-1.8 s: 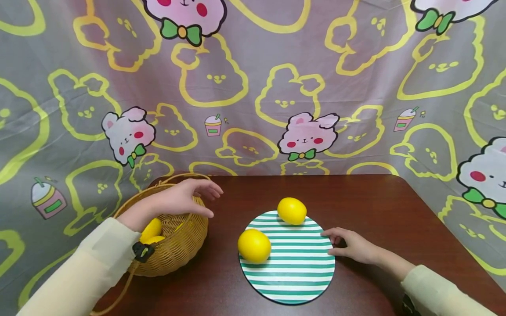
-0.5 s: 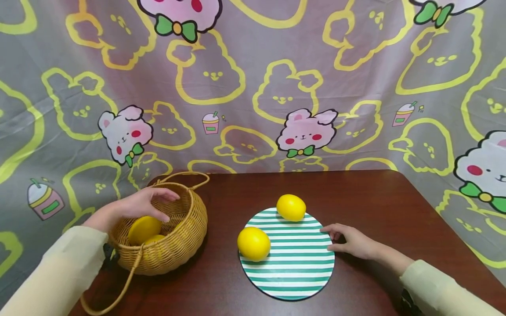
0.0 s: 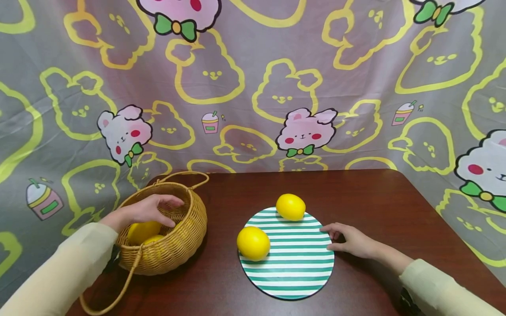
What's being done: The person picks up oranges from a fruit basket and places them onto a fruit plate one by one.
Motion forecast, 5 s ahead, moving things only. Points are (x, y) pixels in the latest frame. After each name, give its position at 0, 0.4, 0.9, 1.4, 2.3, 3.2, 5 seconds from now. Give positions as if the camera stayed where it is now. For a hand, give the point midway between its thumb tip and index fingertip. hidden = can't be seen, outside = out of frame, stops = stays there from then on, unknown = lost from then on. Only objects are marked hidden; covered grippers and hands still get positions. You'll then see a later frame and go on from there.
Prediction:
yellow citrus fruit: hidden hidden hidden hidden hidden (178, 224) (167, 206)
left hand: (178, 215) (182, 218) (182, 226) (183, 228) (182, 230) (184, 226) (167, 202)

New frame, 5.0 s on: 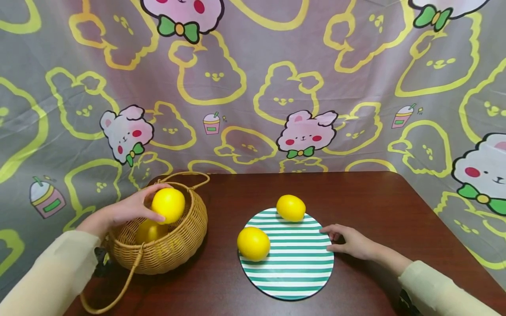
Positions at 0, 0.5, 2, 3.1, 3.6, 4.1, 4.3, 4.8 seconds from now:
yellow citrus fruit: (168, 205) (171, 192) (241, 195) (276, 214) (286, 223) (288, 231) (287, 234) (283, 234)
left hand: (168, 202) (171, 189) (242, 194) (280, 214) (290, 224) (292, 233) (291, 234) (287, 233)

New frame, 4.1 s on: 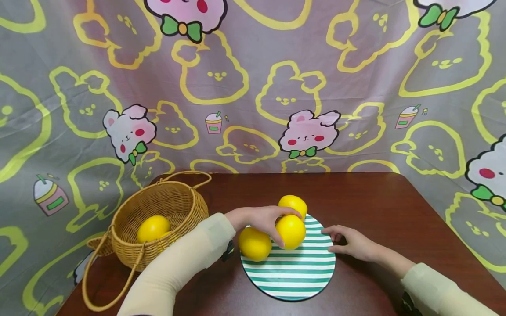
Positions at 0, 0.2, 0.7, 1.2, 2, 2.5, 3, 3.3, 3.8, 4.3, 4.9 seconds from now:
left hand: (293, 233) (293, 234) (288, 233) (287, 230) (278, 220) (268, 212) (242, 204) (217, 197) (178, 197) (164, 211) (167, 228)

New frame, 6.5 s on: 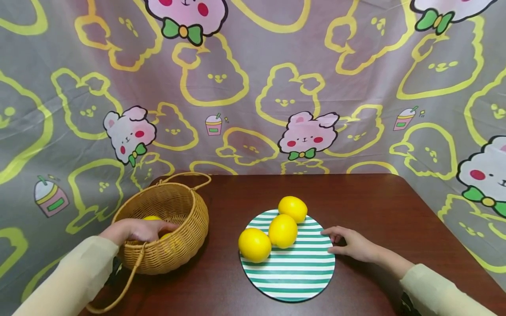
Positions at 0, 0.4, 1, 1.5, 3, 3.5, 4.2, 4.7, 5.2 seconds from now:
yellow citrus fruit: (166, 237) (167, 236) (168, 232) (164, 225) (159, 200) (176, 194) (206, 196) (229, 206) (251, 222)
left hand: (174, 240) (173, 239) (172, 234) (166, 225) (161, 197) (176, 191) (205, 193) (229, 205) (253, 222)

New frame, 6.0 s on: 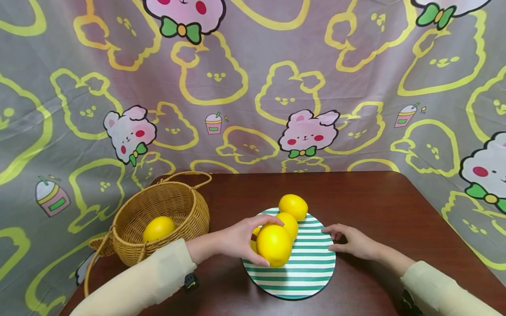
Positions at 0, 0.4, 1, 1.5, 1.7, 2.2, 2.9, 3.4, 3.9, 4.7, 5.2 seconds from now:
yellow citrus fruit: (274, 246) (282, 259) (285, 269) (285, 273) (284, 273) (283, 270) stops
left hand: (277, 244) (286, 257) (290, 268) (290, 274) (289, 273) (287, 269) (260, 253) (229, 235) (199, 215) (174, 210) (168, 219)

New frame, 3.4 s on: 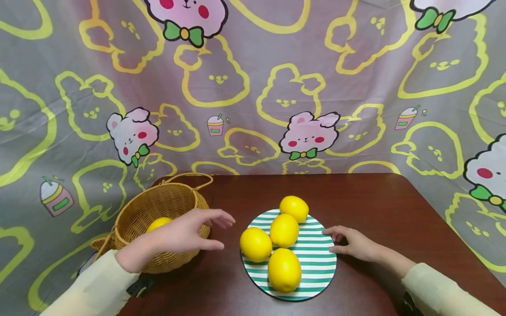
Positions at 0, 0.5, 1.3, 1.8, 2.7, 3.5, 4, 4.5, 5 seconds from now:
yellow citrus fruit: (160, 228) (160, 228) (160, 228) (160, 228) (163, 229) (166, 229) (168, 224) (165, 217) (165, 213)
left hand: (229, 236) (200, 216) (175, 211) (169, 220) (170, 230) (170, 232) (172, 228) (170, 218) (171, 212)

